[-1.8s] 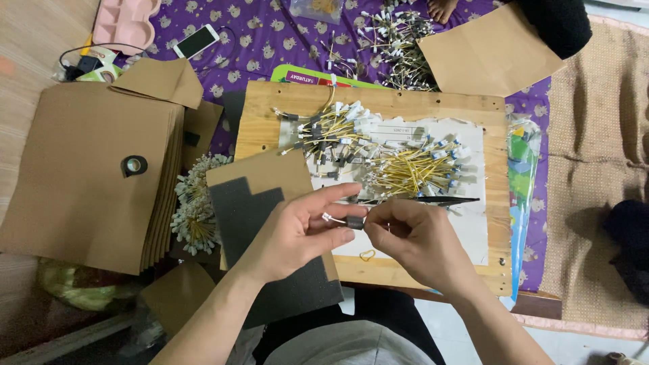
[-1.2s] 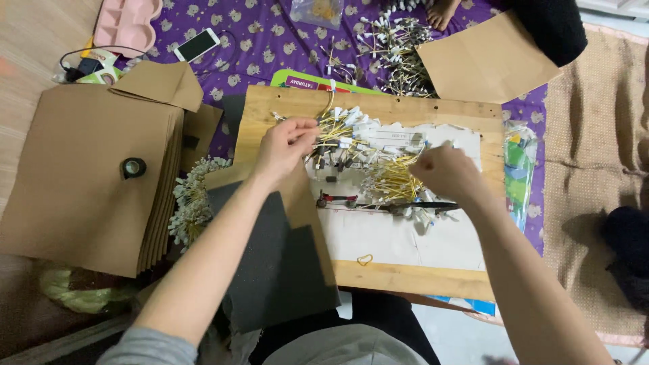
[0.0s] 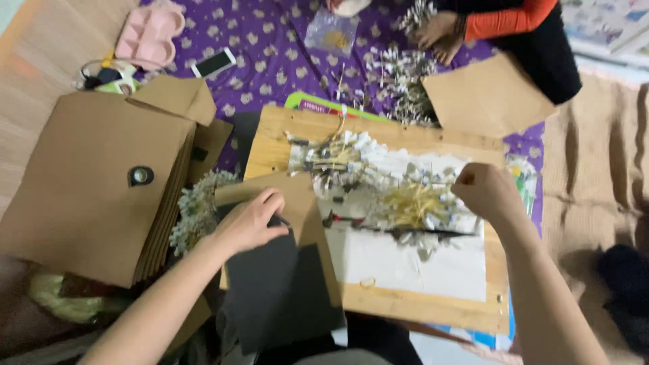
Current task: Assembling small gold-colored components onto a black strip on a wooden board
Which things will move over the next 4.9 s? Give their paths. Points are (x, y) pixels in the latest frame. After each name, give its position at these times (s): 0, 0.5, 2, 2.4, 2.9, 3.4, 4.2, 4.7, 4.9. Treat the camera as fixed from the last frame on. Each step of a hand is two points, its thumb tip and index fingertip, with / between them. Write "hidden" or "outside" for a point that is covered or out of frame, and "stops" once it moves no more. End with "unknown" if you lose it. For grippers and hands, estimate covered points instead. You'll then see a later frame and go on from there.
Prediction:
yellow wire with white connectors: (451, 187) (351, 215) (350, 220) (349, 218) (347, 224) (356, 228) (338, 154) hidden hidden
small black foam piece: (278, 219) (287, 199) (349, 224) (348, 216) (349, 224) (358, 228) (334, 153) hidden hidden
left hand: (287, 234)/(275, 216) (296, 211)/(279, 201) (341, 228)/(345, 246) (310, 202)/(346, 221) (351, 231)/(345, 214) (356, 252)/(343, 191) (333, 164)/(332, 146) (257, 217)/(258, 198) (255, 218)/(250, 207)
right hand: (455, 192)/(455, 188) (348, 215)/(350, 210) (358, 222)/(357, 217) (360, 229)/(357, 227) (359, 236)/(357, 232) (371, 235)/(368, 239) (421, 189)/(415, 185) (392, 193)/(397, 195) (397, 199)/(399, 199)

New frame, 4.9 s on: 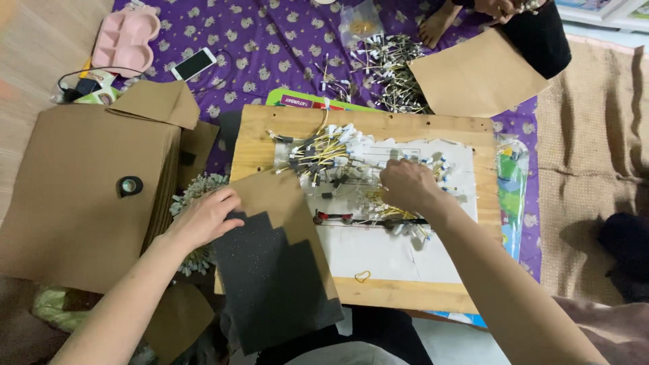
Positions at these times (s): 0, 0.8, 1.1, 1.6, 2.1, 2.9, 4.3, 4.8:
yellow wire with white connectors: (383, 189) (338, 216) (336, 215) (336, 215) (335, 216) (339, 215) (340, 235) hidden
small black foam piece: hidden (258, 214) (321, 234) (335, 223) (334, 221) (336, 215) (345, 236) hidden
left hand: (243, 222)/(237, 211) (269, 221)/(253, 214) (317, 243)/(309, 241) (336, 230)/(332, 234) (339, 218)/(332, 229) (302, 198)/(343, 212) (349, 241)/(352, 210) unknown
right hand: (385, 190)/(388, 190) (341, 222)/(345, 220) (344, 223)/(342, 214) (345, 220)/(342, 210) (343, 221)/(343, 211) (352, 223)/(348, 224) (358, 238)/(361, 246) (480, 108)/(499, 90)

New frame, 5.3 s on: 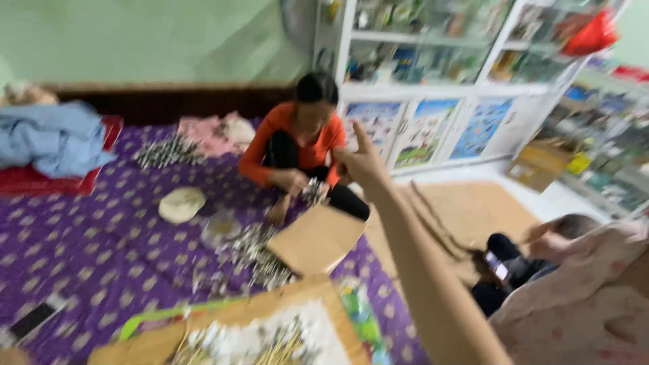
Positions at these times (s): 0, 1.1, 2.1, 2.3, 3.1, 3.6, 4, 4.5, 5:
right hand: (334, 152)/(351, 129) (247, 361)/outside outside outside outside outside outside outside outside

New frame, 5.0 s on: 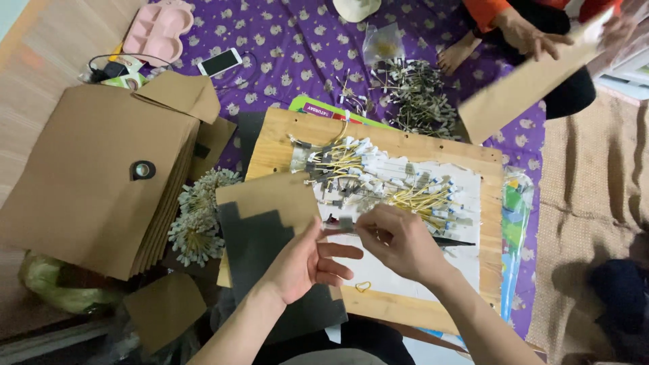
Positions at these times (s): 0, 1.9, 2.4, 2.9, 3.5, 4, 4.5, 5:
full black foam sheet with brown backing: (100, 179) (100, 179) (99, 182) (69, 174) (67, 122) outside outside outside
left hand: (317, 219)/(354, 232) (144, 194)/(142, 194) (112, 275)/(117, 284) (58, 251)/(42, 250) outside outside outside (412, 116)/(414, 58)
right hand: (361, 228)/(359, 232) (380, 198)/(382, 183) unknown

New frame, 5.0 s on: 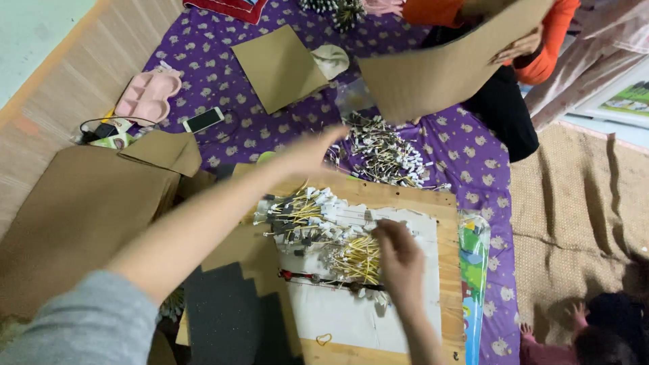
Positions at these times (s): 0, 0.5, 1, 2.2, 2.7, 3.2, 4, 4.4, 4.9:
partly used black foam sheet on brown backing: (241, 302) (241, 302) (241, 302) (241, 302) (241, 290) (234, 271) stops
bunch of foam-wrapped yellow wires: (302, 213) (311, 213) (310, 198) (373, 158) stops
bunch of yellow wires with white connectors: (360, 259) (368, 261) (374, 257) (380, 248) (363, 256) stops
yellow wire with white connectors: hidden hidden hidden hidden hidden hidden hidden (388, 248) (372, 258)
left hand: (346, 177)/(346, 126) (311, 238)/(310, 185) (299, 208)/(311, 179) (315, 180)/(313, 163) (201, 270)/(180, 258) (243, 238)/(240, 218) (220, 235)/(230, 206) (222, 230)/(222, 215) (224, 230)/(215, 216)
right hand: (380, 235)/(376, 225) (349, 261)/(339, 241) (355, 265)/(345, 241) (373, 252)/(351, 241) (373, 254)/(372, 251) (366, 255)/(367, 251) (377, 252)/(376, 248) (382, 252)/(380, 250) (373, 259)/(372, 260)

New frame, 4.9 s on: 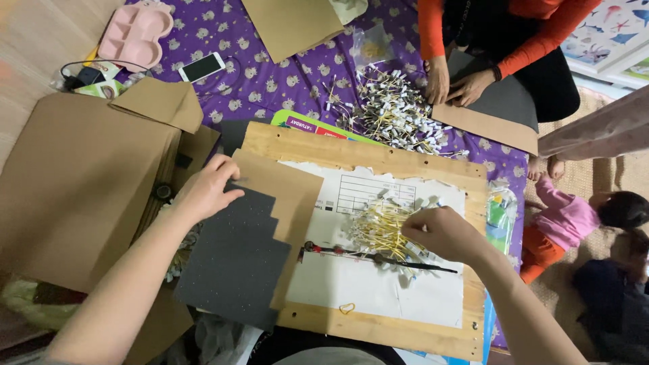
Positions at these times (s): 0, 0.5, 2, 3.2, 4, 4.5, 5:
yellow wire with white connectors: (404, 231) (342, 246) (327, 249) (343, 260) (336, 269) (347, 290) (345, 272)
small black foam piece: (233, 186) (253, 196) (323, 258) (338, 277) (338, 271) (322, 288) (322, 276)
left hand: (241, 196)/(232, 181) (251, 202)/(242, 183) (323, 257)/(323, 262) (333, 272)/(342, 261) (331, 279)/(330, 226) (338, 290)/(341, 269) (253, 231)/(265, 221)
right hand: (406, 233)/(403, 233) (345, 249)/(342, 243) (337, 257)/(326, 250) (352, 271)/(349, 277) (351, 279)/(350, 284) (358, 280)/(366, 292) (378, 212)/(373, 211)

